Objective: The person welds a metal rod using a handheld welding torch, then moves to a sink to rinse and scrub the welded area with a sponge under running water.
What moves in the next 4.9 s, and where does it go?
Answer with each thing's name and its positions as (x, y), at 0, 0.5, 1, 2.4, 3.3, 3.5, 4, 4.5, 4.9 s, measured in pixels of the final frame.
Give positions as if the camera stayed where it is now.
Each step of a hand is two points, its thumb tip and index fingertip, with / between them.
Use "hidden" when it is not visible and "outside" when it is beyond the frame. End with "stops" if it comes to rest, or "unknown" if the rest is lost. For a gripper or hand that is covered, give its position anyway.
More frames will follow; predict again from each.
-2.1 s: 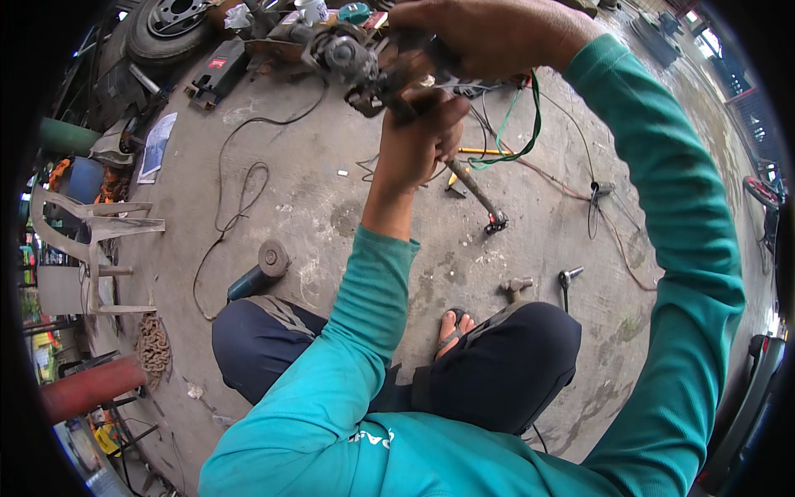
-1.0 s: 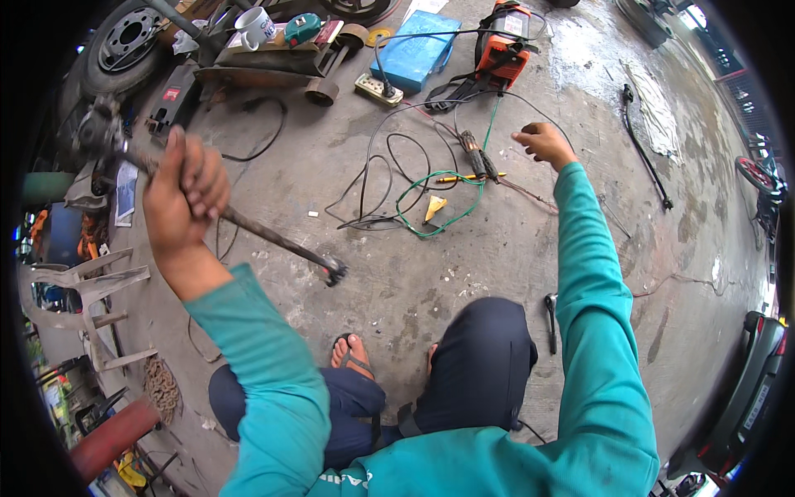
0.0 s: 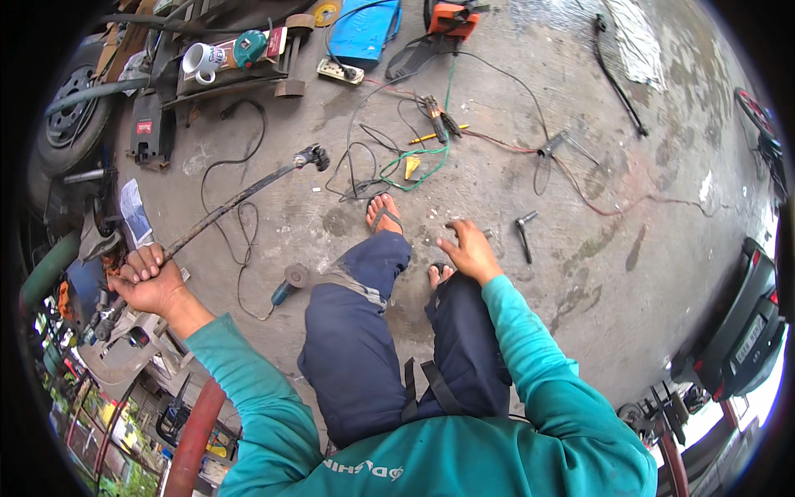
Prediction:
metal steering shaft with universal joints: (189, 235) (220, 224) (255, 250) (495, 486) outside outside outside outside outside
left hand: (106, 280)/(137, 283) (129, 294)/(144, 291) (172, 343)/(184, 337) (521, 492)/(517, 490) outside outside outside outside outside
right hand: (439, 243)/(449, 224) (533, 210)/(539, 195) (523, 271)/(527, 250) (400, 412)/(389, 396) outside/(420, 494) outside outside outside outside

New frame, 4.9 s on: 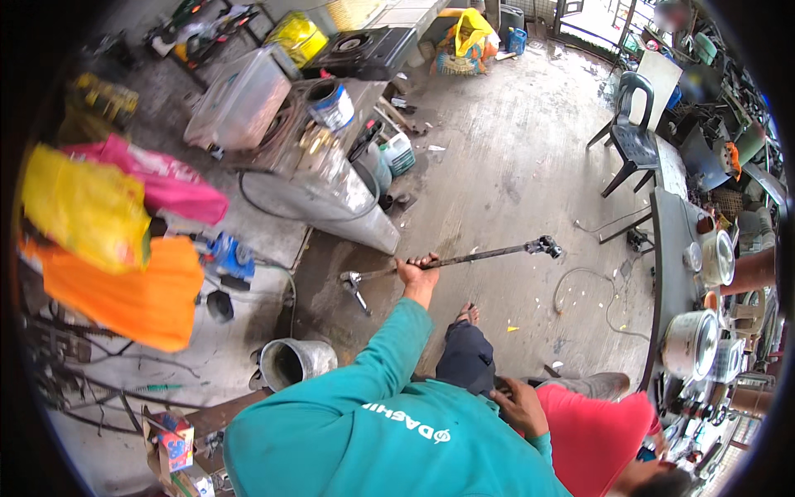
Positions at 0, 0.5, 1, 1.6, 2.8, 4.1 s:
metal steering shaft with universal joints: (450, 261) (520, 91) outside outside outside outside
left hand: (394, 259)/(411, 264) (482, 95)/(498, 91) outside outside outside outside
right hand: (493, 393)/(503, 378) (572, 182)/(577, 176) (599, 102)/(602, 103) outside outside outside

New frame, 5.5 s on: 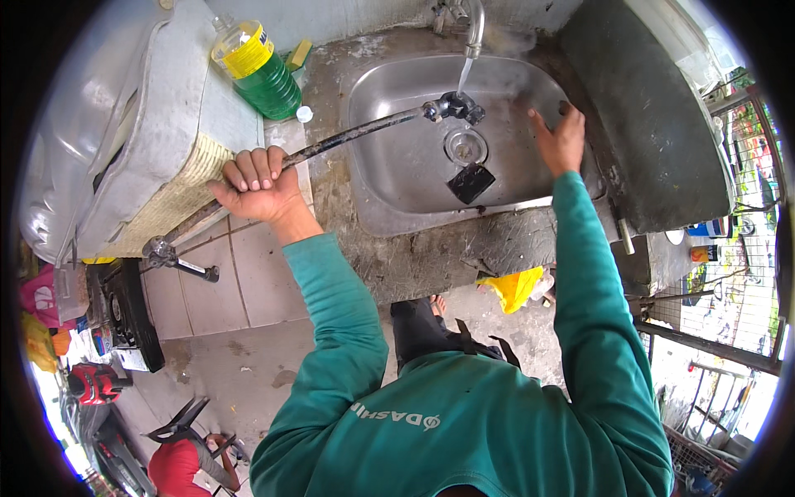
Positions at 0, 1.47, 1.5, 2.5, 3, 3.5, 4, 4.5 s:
left hand: (202, 181)/(242, 185) (202, 187)/(242, 195) (202, 188)/(242, 196) (202, 185)/(244, 182) (202, 171)/(243, 171) (196, 170)/(232, 172) stops
right hand: (517, 119)/(557, 105) (482, 92)/(471, 97) (474, 90)/(462, 97) (556, 209)/(575, 190) (555, 219)/(571, 199) (552, 220)/(570, 201) (550, 221)/(568, 195) (550, 221)/(567, 194)

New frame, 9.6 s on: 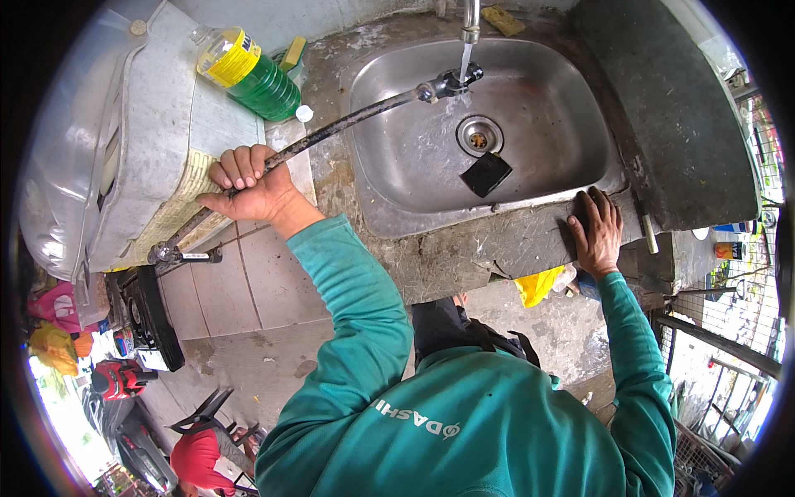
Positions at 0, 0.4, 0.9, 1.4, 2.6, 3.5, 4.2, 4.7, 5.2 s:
left hand: (190, 205)/(227, 188) (191, 206)/(228, 186) (192, 200)/(232, 183) (194, 197)/(234, 182) stops

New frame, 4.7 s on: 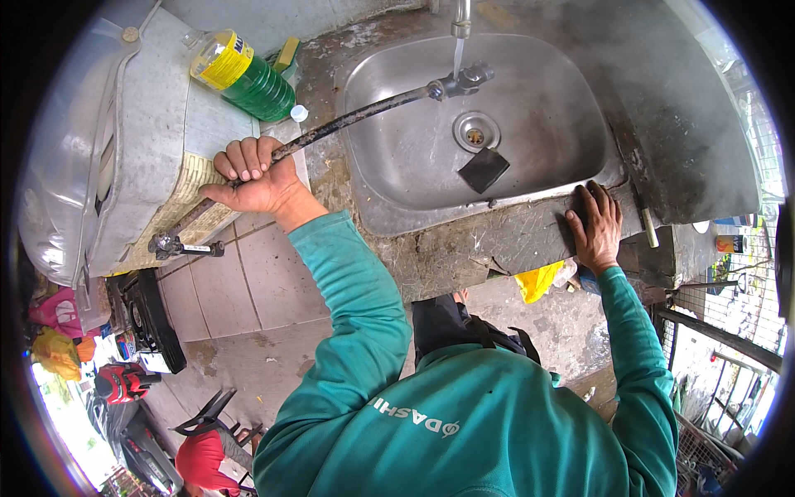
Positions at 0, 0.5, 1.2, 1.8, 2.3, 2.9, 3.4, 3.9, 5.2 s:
long knife with pale handle: (642, 203) (642, 203) (642, 203) (642, 203) (642, 203) (642, 203) (648, 207) (496, 113) (455, 130)

